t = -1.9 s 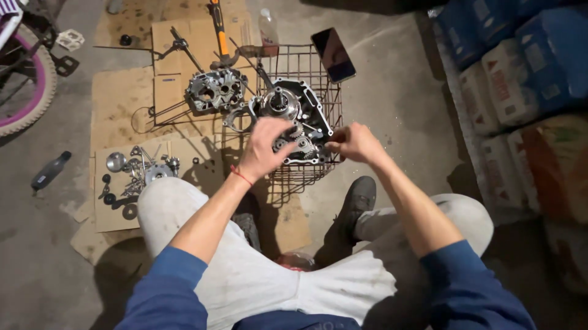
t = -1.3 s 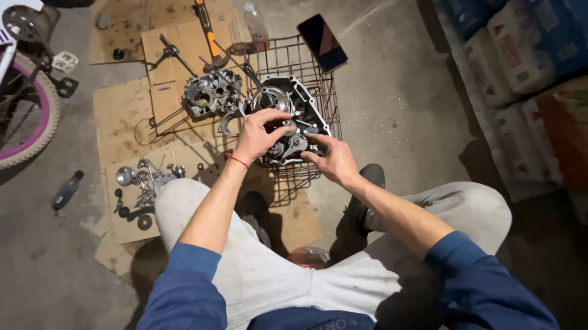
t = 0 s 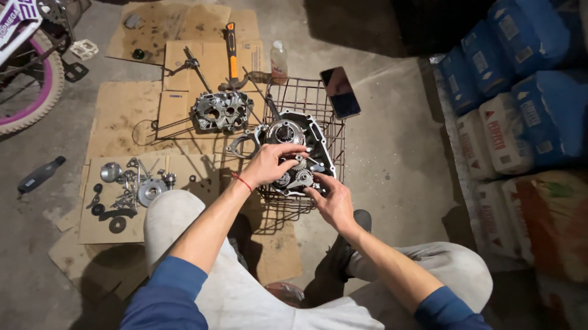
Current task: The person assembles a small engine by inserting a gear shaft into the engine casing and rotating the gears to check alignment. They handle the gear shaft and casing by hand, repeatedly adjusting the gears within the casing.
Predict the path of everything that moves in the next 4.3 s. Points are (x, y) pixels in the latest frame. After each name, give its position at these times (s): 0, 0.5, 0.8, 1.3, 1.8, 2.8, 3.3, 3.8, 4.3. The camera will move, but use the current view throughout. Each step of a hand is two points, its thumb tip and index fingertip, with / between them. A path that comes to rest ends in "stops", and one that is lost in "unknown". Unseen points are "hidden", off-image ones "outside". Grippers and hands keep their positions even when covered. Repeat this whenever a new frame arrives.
left hand: (296, 161)/(305, 148) (299, 162)/(301, 153) (297, 163)/(301, 154) (301, 165)/(300, 152) (302, 163)/(295, 154) (300, 163)/(304, 154) (300, 162)/(304, 154) (304, 168)/(305, 152) (301, 162)/(300, 151)

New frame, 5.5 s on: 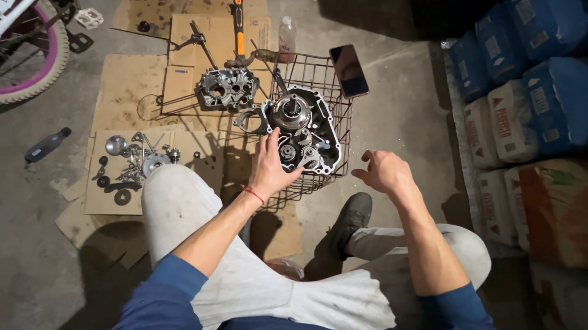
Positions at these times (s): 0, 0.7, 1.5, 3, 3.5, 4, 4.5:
open engine casing with crankshaft and gears: (300, 131) (300, 126) (300, 126) (295, 128) (293, 129) (291, 132) (291, 121)
left hand: (300, 169)/(275, 127) (286, 161)/(280, 143) (285, 161)/(281, 142) (297, 156)/(289, 136) (297, 156)/(289, 133) (276, 124)/(273, 113) (245, 128)/(235, 120)
right hand: (354, 174)/(365, 158) (346, 184)/(355, 174) (327, 184)/(322, 155) (319, 143)/(320, 131) (304, 140)/(305, 128) (300, 137)/(302, 130) (285, 85)/(289, 77)

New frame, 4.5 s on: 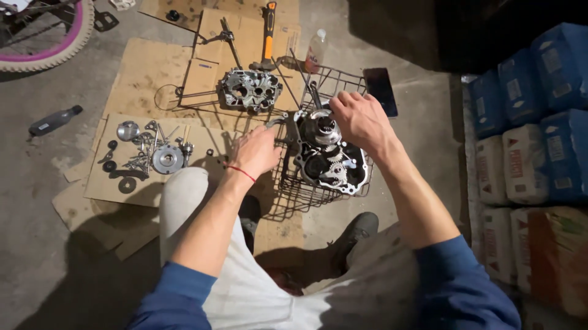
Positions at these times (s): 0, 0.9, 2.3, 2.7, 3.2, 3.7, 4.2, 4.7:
open engine casing with crankshaft and gears: (329, 148) (319, 141) (304, 148) stops
left hand: (280, 148)/(271, 139) (304, 101)/(308, 99) (240, 117)/(242, 114) (175, 125)/(174, 113) (82, 154)/(78, 147) (86, 160)/(84, 154) (119, 146)/(119, 139) (50, 218)/(44, 212)
right hand: (331, 116)/(337, 108) (320, 119)/(336, 124) (388, 142)/(393, 143) (399, 165)/(404, 161) (378, 147)/(385, 142) (371, 141)/(375, 138) (390, 175)/(393, 173) (377, 174)/(383, 167)

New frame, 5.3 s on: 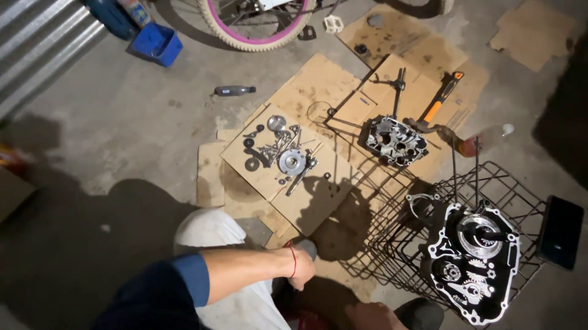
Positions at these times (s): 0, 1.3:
left hand: (299, 292)/(299, 281) (295, 268)/(294, 256)

